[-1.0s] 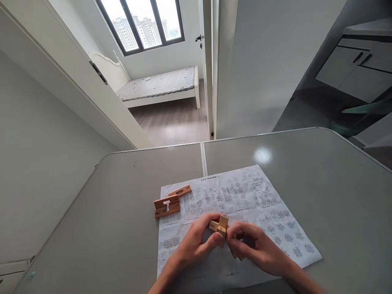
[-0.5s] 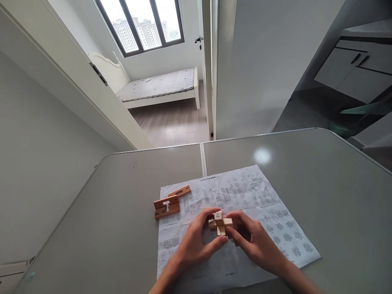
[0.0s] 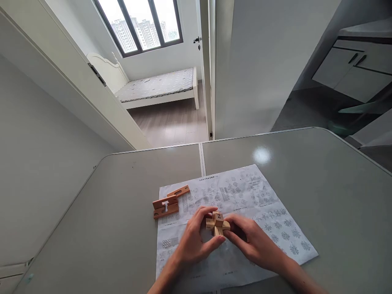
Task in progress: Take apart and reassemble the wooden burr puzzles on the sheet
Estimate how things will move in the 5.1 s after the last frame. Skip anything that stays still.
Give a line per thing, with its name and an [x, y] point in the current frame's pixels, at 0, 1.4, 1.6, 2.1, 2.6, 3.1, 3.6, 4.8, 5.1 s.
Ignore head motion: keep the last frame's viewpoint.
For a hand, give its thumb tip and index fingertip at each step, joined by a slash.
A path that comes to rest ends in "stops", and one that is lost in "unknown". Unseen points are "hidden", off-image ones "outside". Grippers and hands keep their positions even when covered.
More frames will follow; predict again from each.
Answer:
light wooden notched bar: [218, 220] [216, 227] [215, 226] [215, 226] [215, 226] [215, 226] [215, 225] [216, 228] [217, 230]
left hand: [223, 238]/[218, 212] [218, 229]/[219, 221] [218, 227]/[219, 222] [218, 228]/[220, 223] [218, 228]/[220, 223] [218, 227]/[220, 223] [217, 228]/[218, 216] [228, 246]/[220, 208] [232, 250]/[221, 213]
right hand: [225, 231]/[225, 235] [227, 232]/[223, 226] [227, 233]/[224, 227] [227, 234]/[224, 229] [226, 234]/[224, 228] [226, 234]/[224, 227] [226, 229]/[225, 224] [232, 220]/[230, 225] [231, 221]/[229, 226]

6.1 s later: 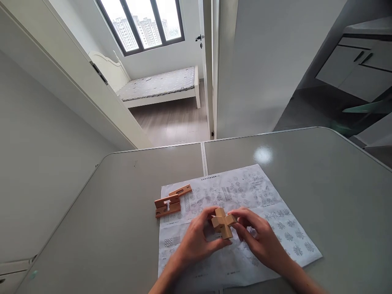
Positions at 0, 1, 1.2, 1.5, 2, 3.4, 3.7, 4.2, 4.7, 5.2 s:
light wooden notched bar: [217, 228] [217, 227] [216, 227] [213, 227] [209, 227] [199, 212] [201, 213] [206, 218] [212, 225] [217, 218]
light wooden bar with wide notch: [230, 220] [229, 221] [229, 222] [230, 227] [217, 227] [210, 213] [212, 214] [219, 219] [227, 227] [229, 226]
left hand: [230, 244]/[221, 215] [228, 246]/[219, 221] [230, 247]/[219, 220] [230, 243]/[221, 216] [228, 241]/[219, 214] [210, 214]/[206, 202] [214, 217]/[208, 203] [221, 225]/[216, 219] [224, 232]/[224, 227] [220, 227]/[219, 229]
right hand: [235, 223]/[229, 220] [235, 224]/[229, 221] [235, 225]/[228, 222] [234, 225]/[224, 221] [226, 236]/[218, 218] [231, 226]/[222, 218] [229, 230]/[219, 219] [229, 229]/[224, 217] [228, 233]/[229, 236] [230, 230]/[231, 234]

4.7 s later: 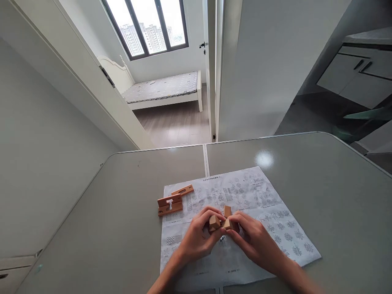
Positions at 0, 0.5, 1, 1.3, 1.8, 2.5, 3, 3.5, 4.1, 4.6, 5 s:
light wooden notched bar: [214, 222] [218, 215] [217, 219] [217, 219] [220, 223] [231, 240] [233, 242] [234, 242] [221, 224] [216, 216] [216, 213]
light wooden bar with wide notch: [228, 225] [230, 223] [231, 228] [229, 230] [232, 234] [231, 225] [230, 225] [235, 220] [241, 207] [242, 224] [237, 222]
left hand: [225, 229]/[226, 224] [221, 224]/[220, 226] [221, 223]/[216, 231] [220, 223]/[214, 231] [223, 230]/[218, 235] [232, 239]/[231, 235] [232, 240]/[232, 238] [234, 244]/[232, 240] [221, 226]/[219, 225] [217, 218]/[217, 209] [217, 216]/[218, 205]
right hand: [229, 230]/[230, 233] [231, 227]/[232, 231] [229, 233]/[230, 237] [229, 236]/[225, 235] [230, 237]/[245, 248] [232, 225]/[245, 242] [233, 222]/[248, 240] [243, 215]/[257, 243] [247, 208]/[241, 220] [237, 216]/[247, 235] [233, 219]/[243, 232]

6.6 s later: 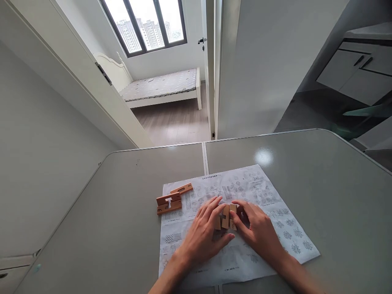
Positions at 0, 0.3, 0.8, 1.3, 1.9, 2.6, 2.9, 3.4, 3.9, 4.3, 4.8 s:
light wooden notched bar: [225, 216] [224, 219] [216, 228] [192, 220] [185, 215] stops
light wooden notched bar: [218, 222] [218, 225] hidden hidden [180, 218] stops
light wooden bar with wide notch: [233, 216] [231, 218] [222, 225] [196, 215] [190, 209] stops
left hand: [230, 236]/[229, 206] [233, 243]/[230, 206] [229, 233]/[230, 209] [202, 221]/[202, 204] [194, 216]/[187, 200] [149, 196]/[146, 187] [158, 198]/[155, 189] [170, 202]/[165, 192] [174, 205]/[169, 191] [176, 205]/[167, 190] [176, 205]/[168, 195]
right hand: [234, 213]/[232, 205] [233, 215]/[230, 207] [232, 226]/[222, 222] [235, 219]/[228, 218] [236, 220]/[230, 221] stops

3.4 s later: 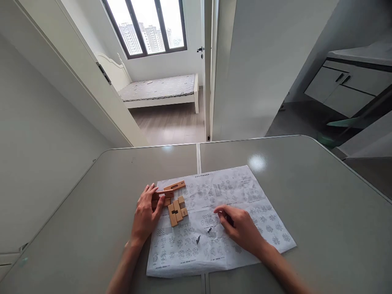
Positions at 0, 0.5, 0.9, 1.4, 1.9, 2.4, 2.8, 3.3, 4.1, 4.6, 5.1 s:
reddish slotted wooden slat: [175, 186] [175, 186] [175, 186] [175, 186] [175, 186] [175, 186] [175, 186] [175, 186] [175, 186] [170, 190] [188, 184]
pair of reddish notched wooden slats: [163, 198] [164, 198] [164, 200] [162, 199] [155, 202] [155, 206] [156, 205] [155, 206] [152, 206] [151, 210] [151, 212]
left hand: [163, 198]/[159, 189] [167, 200]/[163, 188] [169, 201]/[160, 186] [169, 200]/[161, 192] [167, 200]/[156, 203] [166, 200]/[154, 207] [164, 200]/[153, 204] [159, 200]/[153, 206] [158, 200]/[151, 200] [156, 201]/[152, 202] [157, 202]/[153, 202]
right hand: [221, 214]/[215, 216] [221, 215]/[216, 216] [221, 215]/[216, 217] [220, 215]/[216, 217] [220, 216]/[216, 217] [220, 217]/[215, 217] [221, 215]/[214, 216] [221, 216]/[215, 217] [193, 197]/[188, 194] [171, 194]/[171, 191] [188, 187]/[192, 190]

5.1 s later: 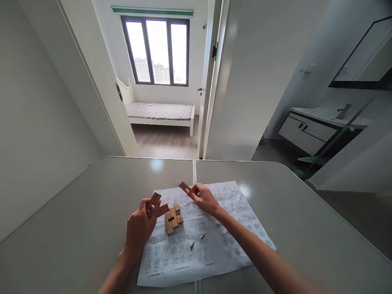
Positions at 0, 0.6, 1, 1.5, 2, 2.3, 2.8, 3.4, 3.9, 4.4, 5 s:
reddish slotted wooden slat: [188, 190] [220, 233] [232, 246] [225, 263] [222, 265] [222, 266] [222, 267] [223, 267] [222, 265] [224, 262] [226, 259]
pair of reddish notched wooden slats: [157, 207] [203, 256] [204, 266] [203, 268] [204, 268] [204, 268] [205, 268] [206, 270] [198, 261] [203, 257] [207, 261]
left hand: [158, 203]/[153, 205] [205, 248]/[202, 255] [204, 259]/[203, 261] [200, 263]/[201, 255] [202, 266]/[202, 256] [203, 267]/[204, 257] [205, 268]/[205, 257] [204, 265]/[204, 257] [196, 260]/[195, 245] [204, 265]/[200, 242] [213, 273]/[205, 246]
right hand: [188, 192]/[191, 196] [220, 235]/[221, 244] [235, 250]/[228, 259] [227, 268]/[222, 275] [224, 270]/[219, 277] [223, 271]/[219, 276] [224, 270]/[219, 277] [225, 271]/[221, 278] [224, 271]/[221, 279] [234, 264]/[222, 274] [235, 263]/[223, 265]

